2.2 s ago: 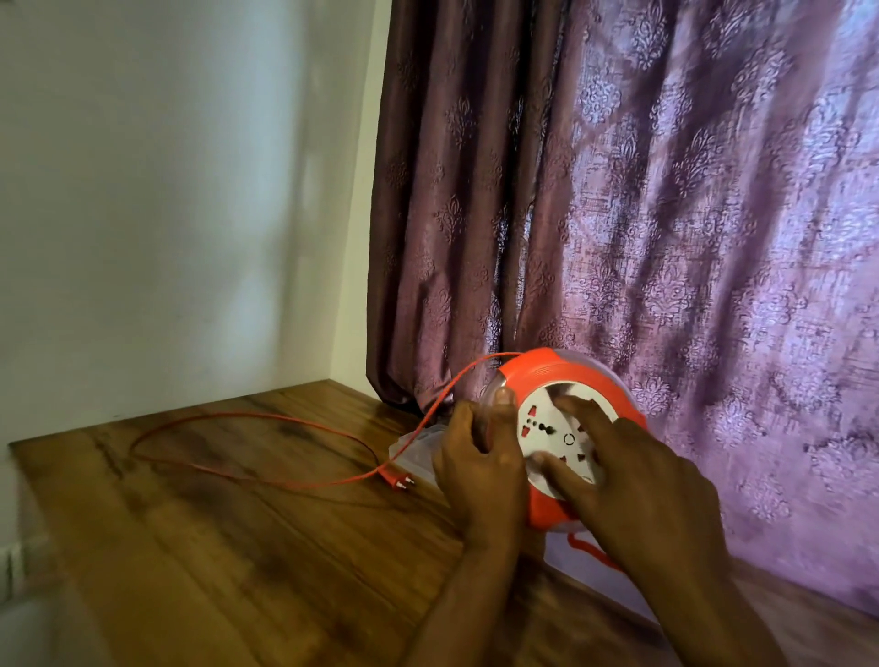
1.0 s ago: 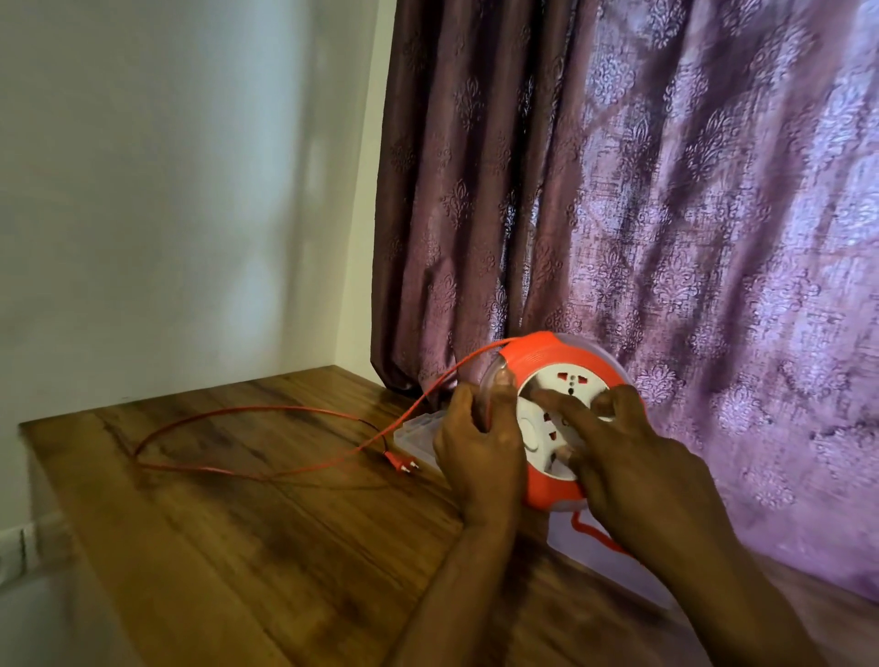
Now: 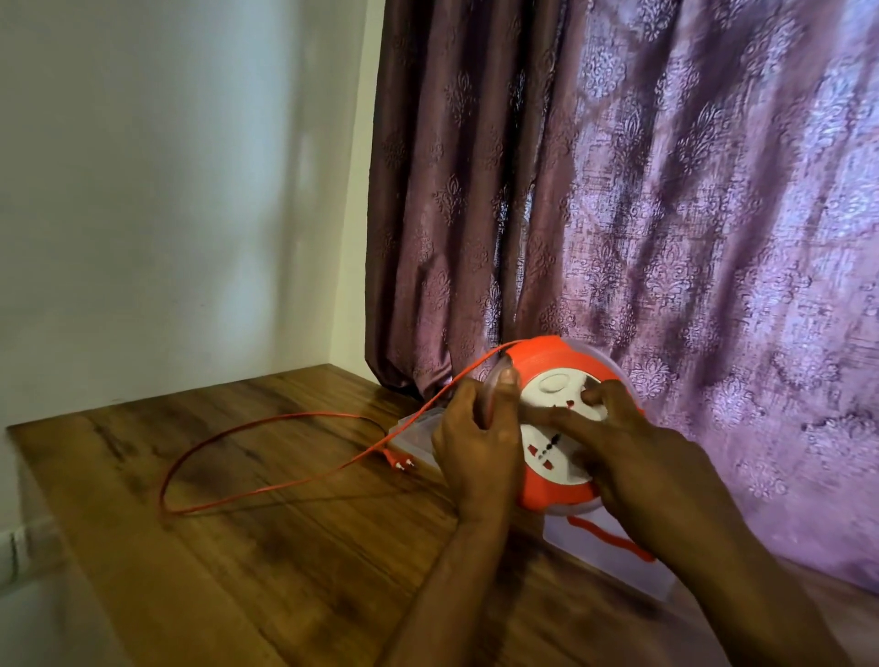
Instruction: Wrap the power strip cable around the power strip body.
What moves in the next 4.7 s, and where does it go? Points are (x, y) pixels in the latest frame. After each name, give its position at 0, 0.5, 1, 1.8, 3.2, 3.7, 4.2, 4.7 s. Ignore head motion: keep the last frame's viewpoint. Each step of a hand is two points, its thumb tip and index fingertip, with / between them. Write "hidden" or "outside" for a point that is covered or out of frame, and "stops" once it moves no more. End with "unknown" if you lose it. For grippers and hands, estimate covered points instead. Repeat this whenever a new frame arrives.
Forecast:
left hand: (509, 371)/(501, 404) (513, 373)/(504, 405) (503, 368)/(498, 395) (525, 380)/(511, 420) (507, 382)/(504, 407) (494, 370)/(494, 397) (499, 365)/(497, 397) (497, 371)/(496, 415)
right hand: (560, 471)/(531, 394) (565, 413)/(575, 378) (555, 464)/(517, 411) (538, 422)/(589, 391) (544, 420)/(579, 378) (573, 463)/(550, 394) (577, 479)/(520, 405) (535, 429)/(555, 369)

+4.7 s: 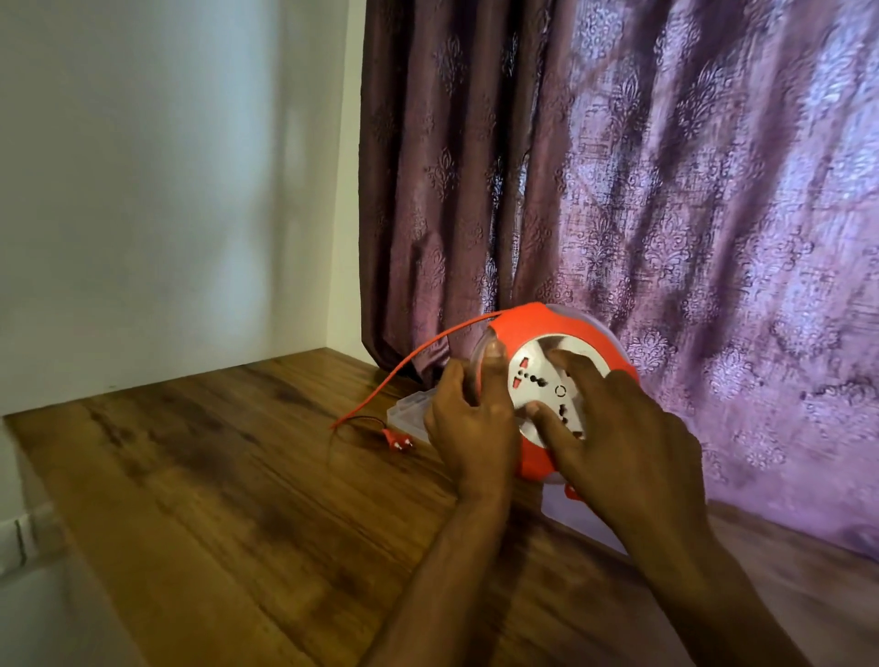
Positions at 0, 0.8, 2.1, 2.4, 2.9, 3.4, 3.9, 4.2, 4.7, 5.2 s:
orange and white round power strip reel: (558, 391) (555, 395) (557, 396) (558, 398) (563, 406) (555, 399) (552, 399) (550, 393) (541, 385) (533, 383)
left hand: (491, 346)/(491, 391) (495, 347)/(494, 386) (498, 345)/(494, 383) (499, 345)/(493, 390) (511, 355)/(501, 397) (502, 347)/(496, 375) (504, 345)/(498, 361) (495, 344)/(490, 389) (481, 340)/(482, 387) (469, 341)/(481, 372)
right hand: (530, 403)/(550, 342) (576, 452)/(524, 370) (570, 463)/(514, 389) (553, 457)/(522, 376) (553, 400)/(578, 362) (560, 474)/(518, 400) (549, 444)/(520, 376) (541, 428)/(533, 354) (553, 415)/(537, 347) (572, 452)/(502, 387)

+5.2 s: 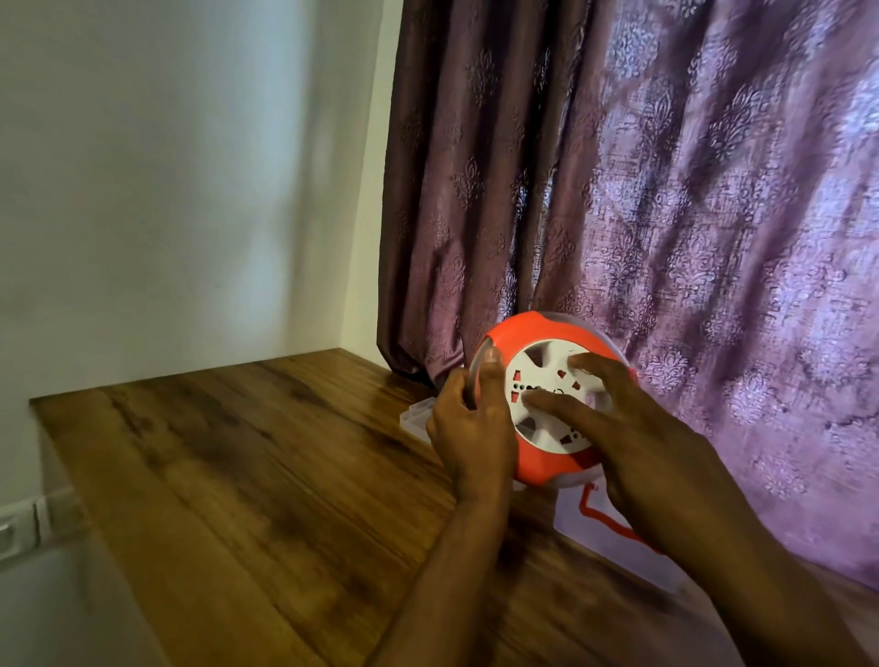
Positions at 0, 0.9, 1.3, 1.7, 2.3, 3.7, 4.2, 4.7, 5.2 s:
orange and white round power strip reel: (555, 397) (562, 414) (561, 408) (567, 408) (575, 402) (559, 428) (561, 430) (432, 486) (333, 548)
left hand: (494, 353)/(501, 383) (516, 346)/(492, 386) (512, 348)/(498, 392) (515, 356)/(511, 381) (517, 360)/(520, 376) (497, 340)/(514, 347) (513, 361)/(492, 348) (384, 432)/(337, 391) (268, 541)/(259, 526)
right hand: (592, 469)/(525, 400) (582, 469)/(524, 411) (557, 456)/(536, 382) (546, 443)/(551, 371) (558, 439)/(553, 370) (527, 455)/(541, 388) (527, 453)/(551, 391) (423, 520)/(420, 434) (353, 566)/(340, 498)

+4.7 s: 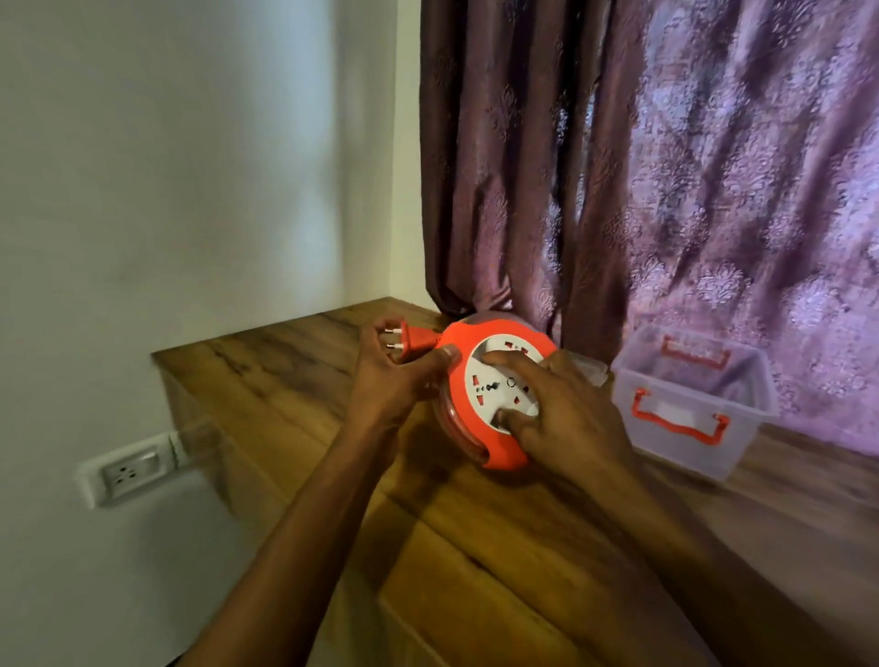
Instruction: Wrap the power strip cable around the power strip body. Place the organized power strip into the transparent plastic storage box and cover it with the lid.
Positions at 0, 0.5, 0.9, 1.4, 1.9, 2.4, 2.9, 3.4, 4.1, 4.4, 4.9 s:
orange and white round power strip reel: (500, 389) (420, 446) (424, 448) (426, 446) (426, 446) (426, 446) (426, 446) (435, 450) (421, 447) (429, 447) (465, 370)
transparent plastic storage box with orange handles: (691, 402) (691, 402) (691, 402) (691, 402) (689, 408) (686, 508) (676, 579) (655, 581) stops
left hand: (454, 349)/(408, 319) (367, 442)/(357, 433) (369, 434)/(350, 426) (623, 415)/(622, 352) (626, 405)/(635, 385) (581, 481)/(598, 472) (548, 567)/(589, 532) (430, 434)/(424, 406) (435, 436)/(403, 393) (440, 430)/(389, 427) (469, 340)/(441, 335)
right hand: (494, 419)/(486, 349) (436, 460)/(420, 409) (447, 439)/(425, 417) (731, 353)/(731, 342) (741, 398)/(745, 424) (740, 510)/(786, 565) (768, 619)/outside (511, 423)/(522, 435) (495, 396)/(506, 410) (482, 450)/(496, 453) (495, 373)/(495, 363)

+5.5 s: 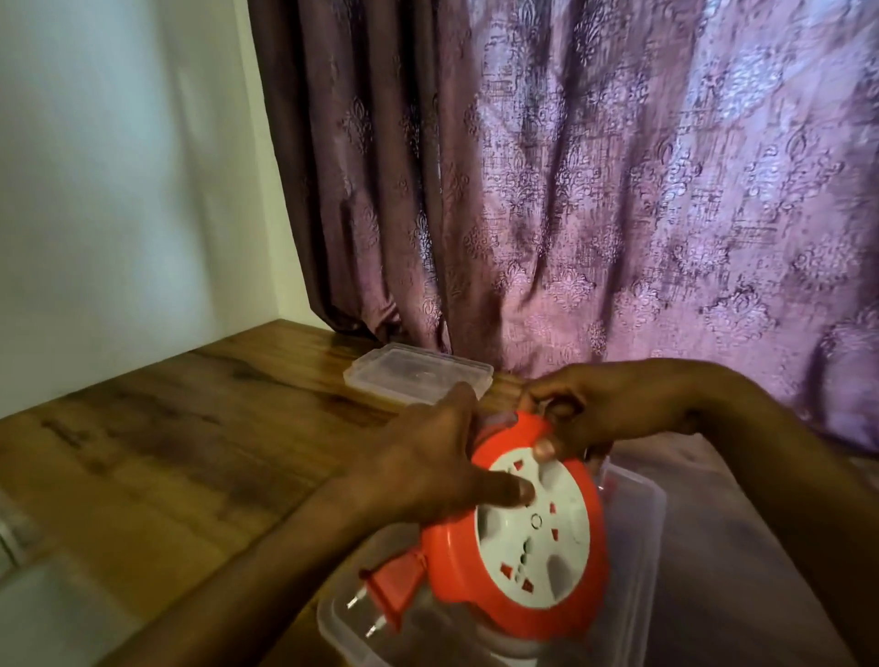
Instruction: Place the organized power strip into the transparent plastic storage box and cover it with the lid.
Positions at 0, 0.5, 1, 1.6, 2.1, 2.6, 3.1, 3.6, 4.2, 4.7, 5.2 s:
orange and white round power strip reel: (522, 528) (534, 562) (535, 571) (512, 542) (478, 491) (484, 467) (486, 455) (488, 449) (495, 414) stops
transparent plastic lid: (418, 375) (418, 375) (418, 375) (418, 375) (418, 375) (418, 375) (422, 361) (429, 359) (453, 272) (477, 401) (478, 411)
left hand: (535, 493)/(483, 427) (553, 531)/(524, 455) (545, 527)/(511, 445) (506, 500)/(496, 439) (476, 459)/(474, 409) (489, 434)/(486, 389) (431, 399)/(438, 387) (442, 371)/(442, 363) (467, 197)/(461, 181) (475, 301)/(478, 316) (483, 357)/(475, 355)
right hand: (533, 454)/(521, 437) (540, 490)/(536, 478) (533, 491)/(522, 457) (503, 464)/(492, 427) (482, 437)/(472, 412) (490, 415)/(478, 401) (498, 403)/(484, 393) (512, 389)/(501, 382) (545, 348)/(554, 315) (574, 311)/(568, 310) (573, 362)/(556, 350)

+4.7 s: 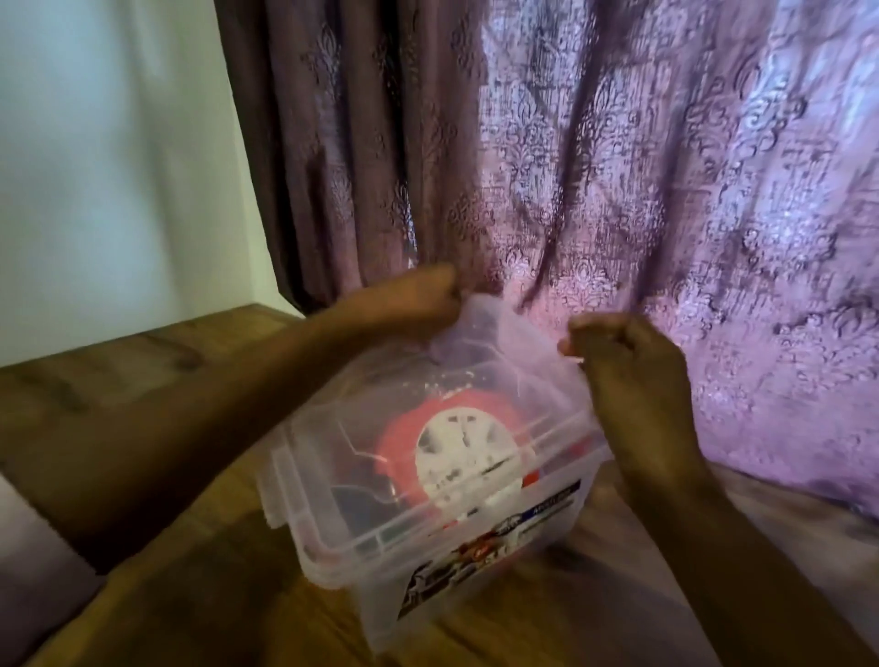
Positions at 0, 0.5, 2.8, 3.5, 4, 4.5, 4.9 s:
orange and white round power strip reel: (459, 457) (459, 457) (459, 457) (459, 457) (459, 457) (370, 417) (328, 357)
transparent plastic storage box with orange handles: (442, 509) (442, 509) (442, 509) (442, 509) (446, 513) (349, 458) (303, 384)
transparent plastic lid: (439, 433) (441, 446) (442, 451) (445, 451) (444, 452) (356, 396) (322, 334)
left hand: (452, 295)/(454, 316) (452, 373)/(446, 368) (352, 492)/(361, 473) (366, 480)/(360, 479) (363, 483)/(358, 479) (232, 398)/(264, 396) (271, 323)/(273, 318)
right hand: (583, 318)/(575, 317) (579, 391)/(556, 371) (551, 393)/(541, 391) (557, 395)/(546, 395) (568, 383)/(549, 378) (482, 386)/(474, 365) (344, 369)/(403, 338)

